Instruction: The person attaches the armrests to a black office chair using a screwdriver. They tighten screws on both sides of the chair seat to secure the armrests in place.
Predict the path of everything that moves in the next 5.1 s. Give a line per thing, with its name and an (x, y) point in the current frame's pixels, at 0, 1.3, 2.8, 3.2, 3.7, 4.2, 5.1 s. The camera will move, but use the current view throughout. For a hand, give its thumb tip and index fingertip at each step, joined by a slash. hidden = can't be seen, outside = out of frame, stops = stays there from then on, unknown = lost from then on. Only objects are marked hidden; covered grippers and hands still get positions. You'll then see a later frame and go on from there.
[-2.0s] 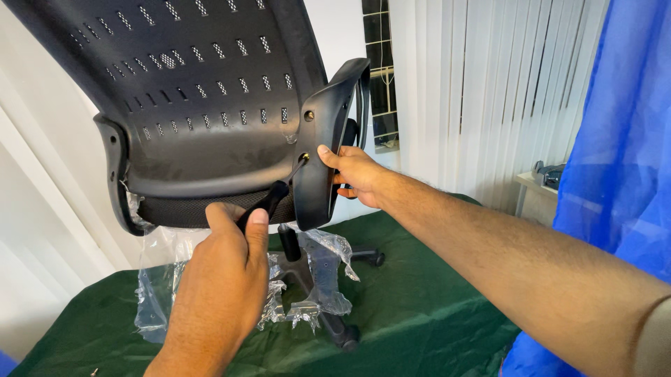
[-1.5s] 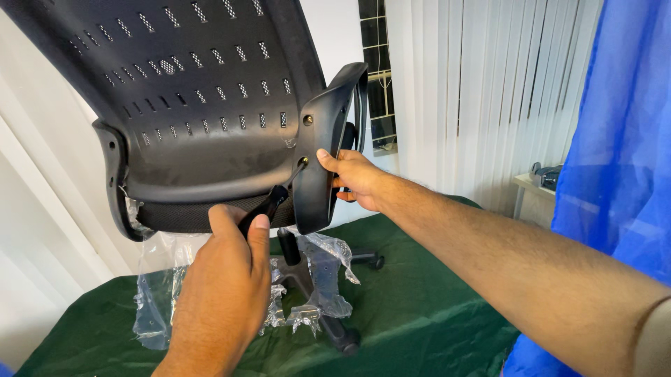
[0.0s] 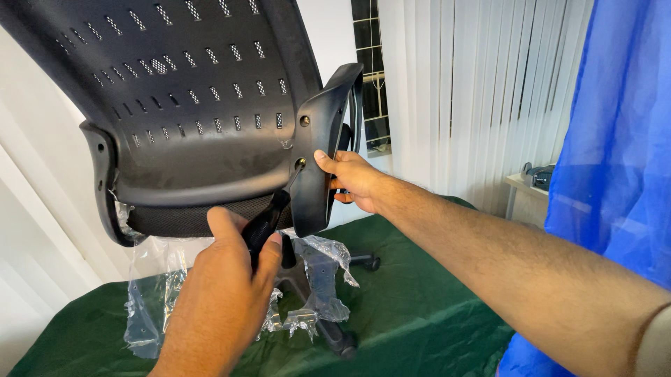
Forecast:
left hand: (276, 234)/(239, 235) (265, 208)/(234, 215) (273, 221)/(238, 239) (280, 230)/(246, 233) (275, 232)/(239, 231) (273, 232)/(236, 229) (266, 228)/(232, 251)

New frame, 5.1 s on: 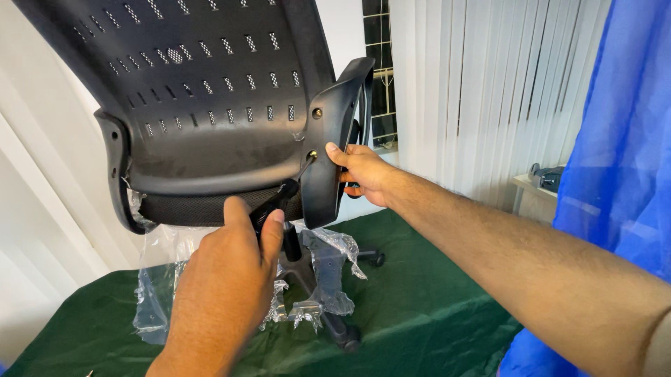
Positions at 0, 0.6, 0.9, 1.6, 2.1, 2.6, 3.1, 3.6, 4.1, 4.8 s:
left hand: (275, 220)/(241, 243) (289, 219)/(253, 234) (287, 221)/(253, 211) (289, 224)/(254, 224) (298, 223)/(261, 220) (287, 223)/(253, 221) stops

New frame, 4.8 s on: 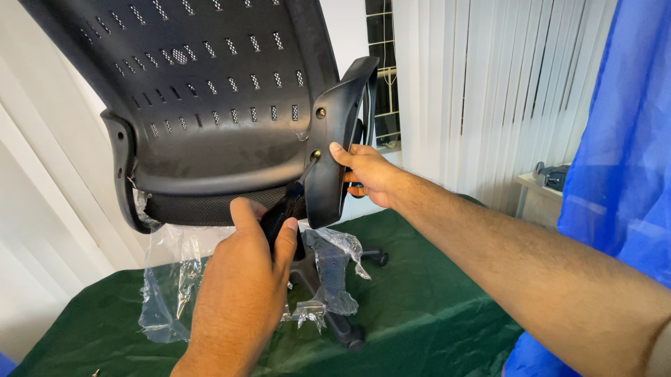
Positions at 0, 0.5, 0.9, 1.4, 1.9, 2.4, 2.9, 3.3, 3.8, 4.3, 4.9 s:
black-handled screwdriver: (289, 199) (286, 193) (291, 190) (291, 192) (291, 197) (288, 198) (287, 195) (293, 199) (293, 199) (292, 190) (291, 159)
left hand: (295, 221)/(260, 219) (272, 196)/(255, 215) (284, 197)/(252, 223) (284, 195)/(263, 230) (299, 212)/(266, 234) (295, 213)/(267, 239) (287, 213)/(259, 223) (304, 213)/(270, 220) (292, 207)/(274, 226) (289, 200)/(269, 220) (290, 171)/(264, 174)
right hand: (331, 145)/(331, 160) (331, 146)/(331, 161) (331, 146)/(331, 161) (329, 147)/(332, 162) (330, 146)/(330, 161) (330, 146)/(330, 161) (330, 146)/(330, 160) (330, 146)/(330, 160) (330, 146)/(330, 161) (329, 144)/(330, 158) (341, 114)/(330, 130)

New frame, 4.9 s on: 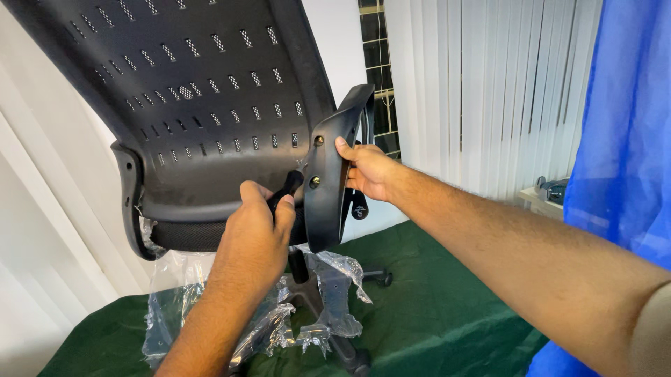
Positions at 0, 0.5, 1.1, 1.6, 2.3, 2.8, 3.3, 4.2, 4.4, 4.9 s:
black-handled screwdriver: (289, 185) (292, 182) (292, 175) (288, 172) stops
left hand: (288, 197)/(264, 201) (292, 194)/(269, 197) (290, 185)/(273, 185) (290, 195)/(263, 192) (296, 185)/(268, 198) (299, 178)/(270, 202) (294, 179)/(269, 201) (277, 182)/(260, 200) (267, 166)/(279, 198) (280, 183)/(255, 202)

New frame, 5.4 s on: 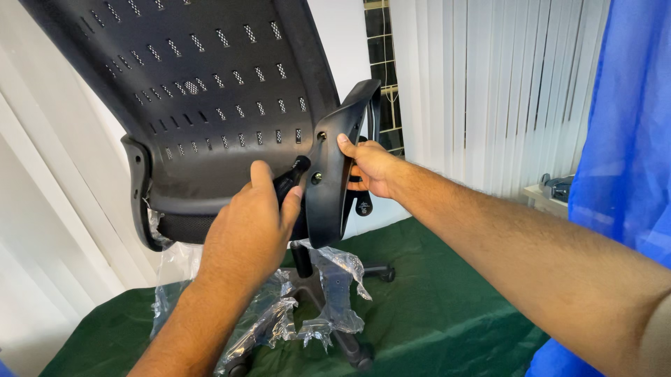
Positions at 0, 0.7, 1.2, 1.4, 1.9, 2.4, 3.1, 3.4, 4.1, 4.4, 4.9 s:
left hand: (299, 189)/(266, 195) (293, 195)/(265, 194) (273, 165)/(276, 192) (278, 167)/(264, 177) (282, 171)/(274, 201) (291, 192)/(260, 194) (291, 193)/(262, 191) (289, 184)/(263, 190) (285, 190)/(262, 201) (276, 179)/(254, 195) (290, 177)/(266, 188)

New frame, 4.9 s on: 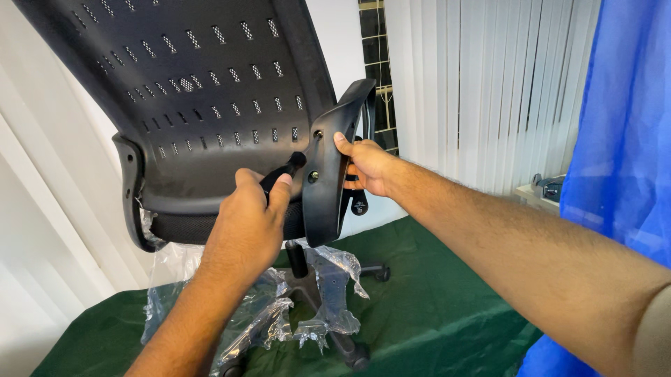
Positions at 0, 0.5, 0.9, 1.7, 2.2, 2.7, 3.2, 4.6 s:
left hand: (287, 176)/(262, 187) (294, 199)/(263, 203) (292, 179)/(272, 189) (288, 190)/(262, 189) (282, 188)/(270, 193) (296, 195)/(267, 196) (299, 205)/(270, 200) (289, 196)/(262, 205)

